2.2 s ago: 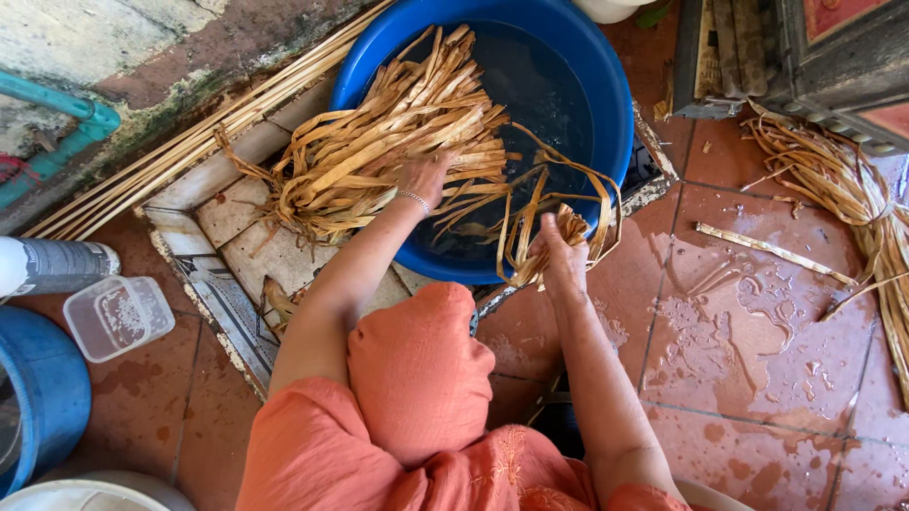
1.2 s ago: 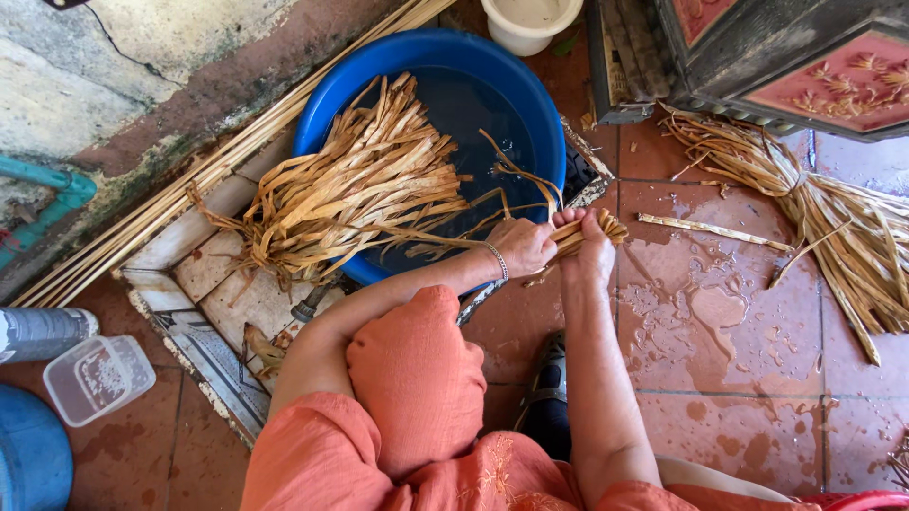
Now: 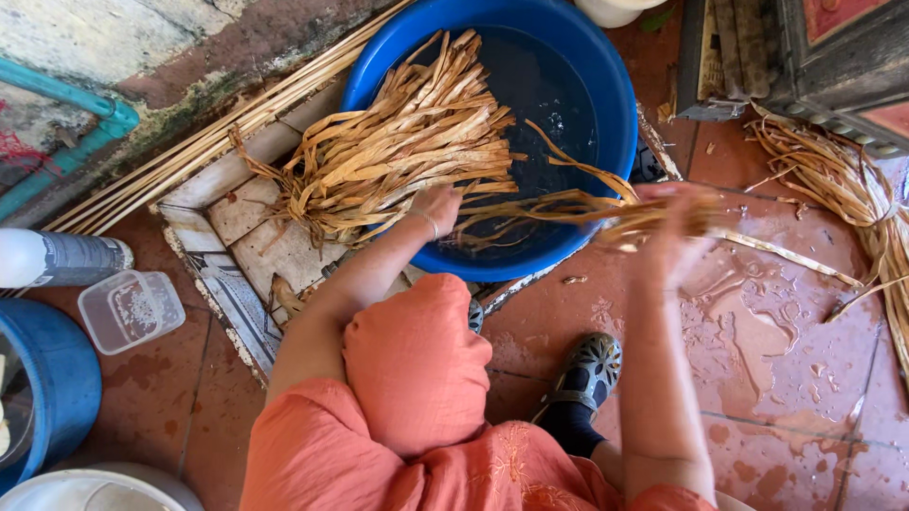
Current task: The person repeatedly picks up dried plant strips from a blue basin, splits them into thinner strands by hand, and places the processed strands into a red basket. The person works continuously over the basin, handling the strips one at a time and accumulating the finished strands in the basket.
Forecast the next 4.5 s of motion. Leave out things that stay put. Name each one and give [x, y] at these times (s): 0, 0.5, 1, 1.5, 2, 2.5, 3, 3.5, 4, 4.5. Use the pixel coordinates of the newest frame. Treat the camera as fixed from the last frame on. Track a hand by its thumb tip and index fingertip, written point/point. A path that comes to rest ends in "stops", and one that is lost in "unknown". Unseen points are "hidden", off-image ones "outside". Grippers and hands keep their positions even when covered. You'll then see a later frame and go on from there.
bunch of dried plant strips: [639, 217] [575, 243] [610, 235] [625, 239] [652, 255] [702, 255] [645, 242] [581, 227] [587, 230] [648, 223]
dried plant strip: hidden hidden [539, 201] [510, 218] [600, 261] [597, 262] hidden hidden hidden hidden
dried plant strip: hidden hidden hidden hidden hidden hidden hidden hidden [544, 201] [520, 205]
left hand: [449, 214]/[455, 202] [453, 174]/[451, 165] [550, 237]/[547, 230] [604, 228]/[593, 236] [591, 267]/[577, 266] [543, 262]/[536, 262] [464, 246]/[463, 245] [446, 180]/[449, 166] [523, 210]/[524, 204] [623, 207]/[614, 214]
right hand: [695, 199]/[674, 204] [550, 231]/[553, 225] [606, 210]/[602, 206] [630, 215]/[615, 211] [738, 235]/[732, 236] [857, 254]/[850, 253] unknown

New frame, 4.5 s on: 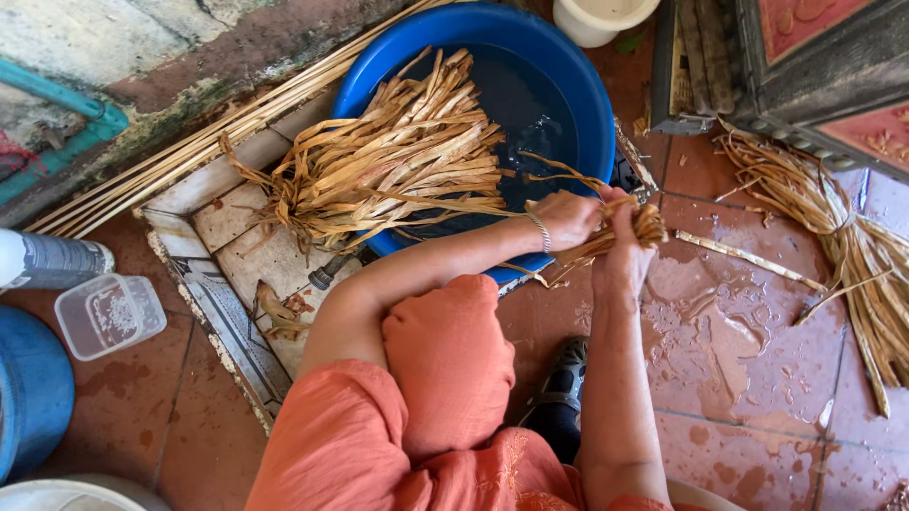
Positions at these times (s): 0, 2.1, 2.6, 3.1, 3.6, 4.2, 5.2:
bunch of dried plant strips: [625, 230] hidden [557, 229] [568, 224] [583, 213] [597, 226] [695, 241]
dried plant strip: hidden hidden hidden [514, 192] [546, 194] hidden hidden
left hand: [602, 216]/[594, 222] [455, 255]/[454, 249] [432, 181]/[442, 160] [489, 201]/[498, 187] [552, 200]/[553, 188] [563, 234]/[548, 241] [449, 264]/[460, 255]

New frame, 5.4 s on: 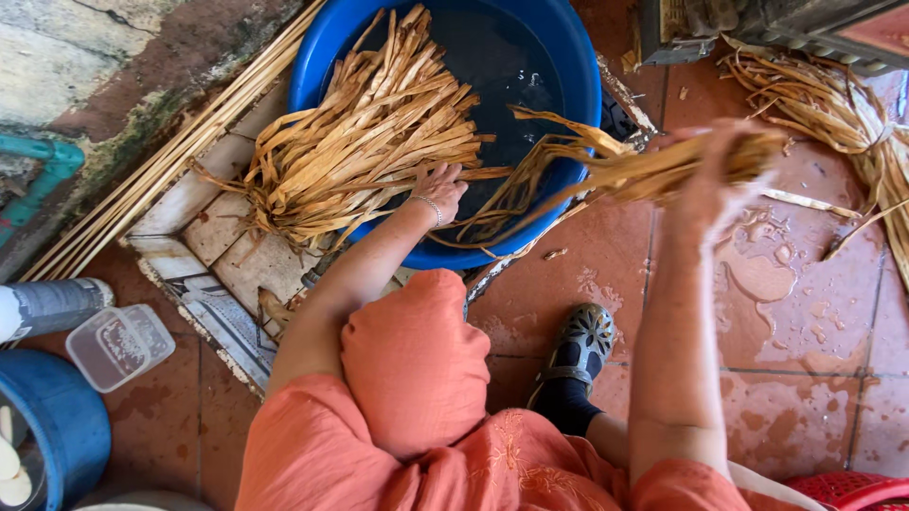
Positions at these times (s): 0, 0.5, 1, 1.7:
bunch of dried plant strips: [660, 168] [576, 186] [570, 179] [645, 193]
dried plant strip: hidden [482, 132] [527, 175] [550, 209]
left hand: [448, 202]/[458, 188] [456, 157]/[464, 142] [531, 188]/[526, 178] [526, 226]/[515, 225]
right hand: [740, 121]/[742, 125] [553, 166]/[560, 164] [561, 157]/[556, 149] [717, 148]/[717, 151]

